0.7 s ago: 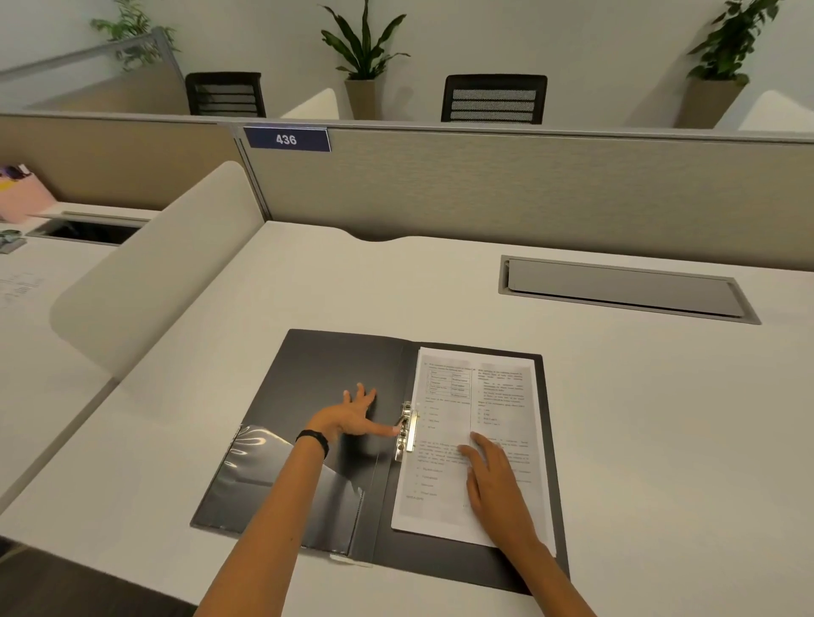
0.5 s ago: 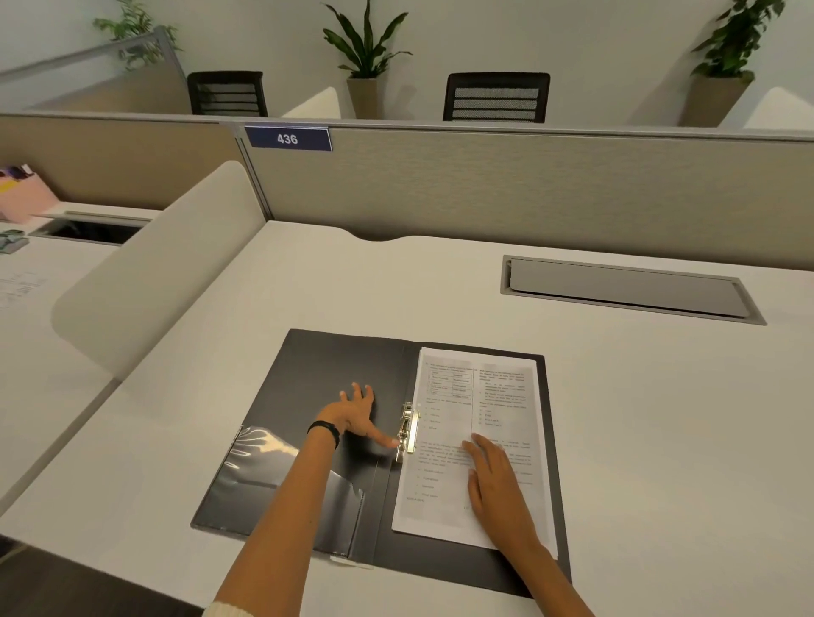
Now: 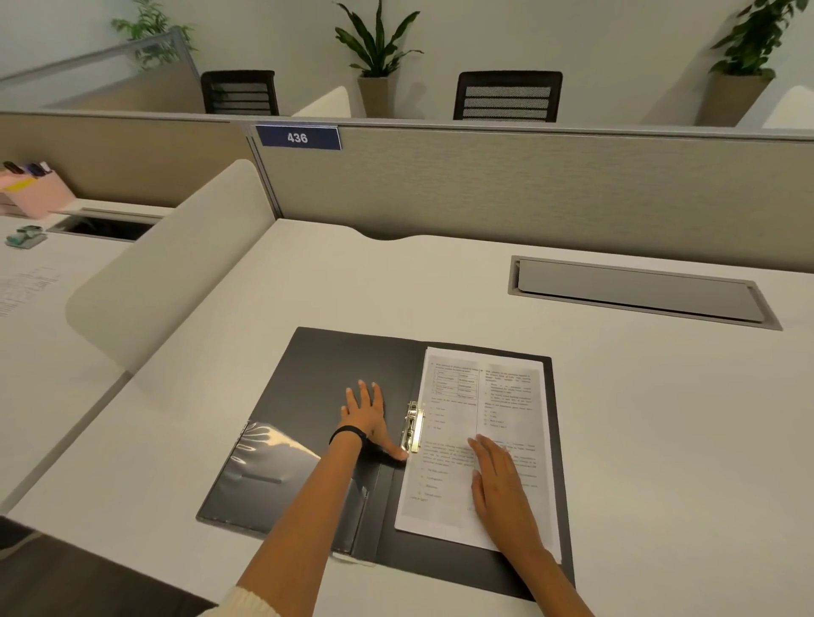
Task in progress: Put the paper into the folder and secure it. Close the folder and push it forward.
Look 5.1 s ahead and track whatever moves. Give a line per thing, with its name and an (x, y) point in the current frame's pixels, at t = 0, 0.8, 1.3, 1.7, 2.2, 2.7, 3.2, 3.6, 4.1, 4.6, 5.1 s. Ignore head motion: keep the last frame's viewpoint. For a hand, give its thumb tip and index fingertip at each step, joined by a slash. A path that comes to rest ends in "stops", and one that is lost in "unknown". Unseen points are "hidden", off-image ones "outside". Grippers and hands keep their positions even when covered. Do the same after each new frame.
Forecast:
dark grey clip folder: (396, 449) (396, 449) (396, 449) (396, 449) (390, 449) (391, 443) (448, 461) (472, 459) stops
left hand: (404, 455)/(372, 383) (408, 458)/(374, 384) (396, 420)/(363, 384) (257, 423)/(241, 409) (264, 415)/(253, 402) (252, 353)/(255, 353) (382, 358)/(393, 331) (461, 421)/(474, 392) (458, 449)/(461, 414) (451, 460)/(455, 422) (432, 448)/(414, 404)
right hand: (464, 469)/(470, 439) (465, 469)/(470, 441) (467, 476)/(469, 449) (467, 475)/(469, 449) (469, 474)/(469, 450) (465, 458)/(467, 445) (451, 396)/(435, 392) (518, 388)/(519, 358) (550, 453)/(556, 431) (530, 474)/(530, 453) (529, 479)/(532, 450)

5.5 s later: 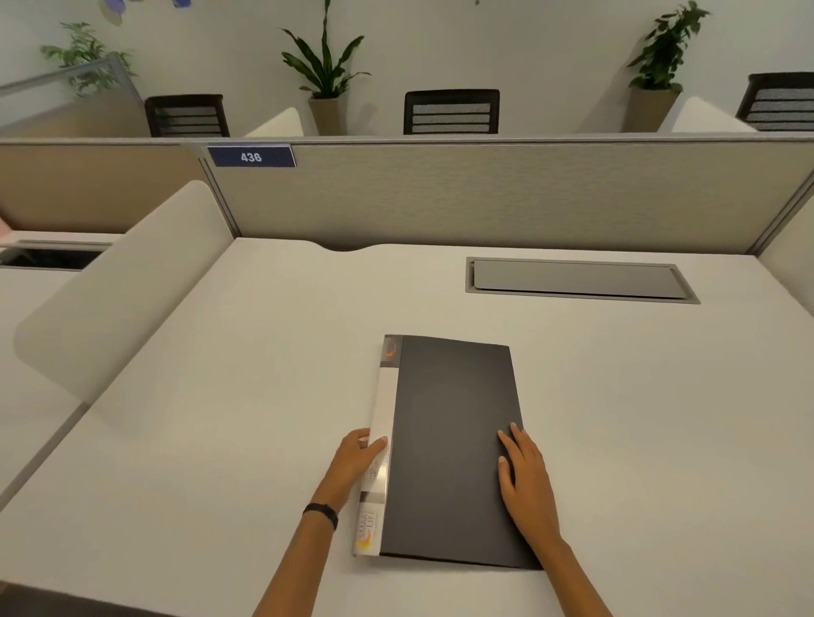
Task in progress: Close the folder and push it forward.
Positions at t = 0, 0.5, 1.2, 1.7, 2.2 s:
dark grey clip folder: (448, 448) (443, 440) (424, 375) (412, 318) (411, 303)
left hand: (388, 436)/(380, 433) (391, 438)/(381, 431) (368, 372)/(367, 369) (368, 308)/(371, 313) (364, 293)/(363, 296)
right hand: (501, 458)/(500, 431) (505, 454)/(516, 423) (493, 415)/(497, 392) (470, 344)/(473, 329) (462, 319)/(464, 309)

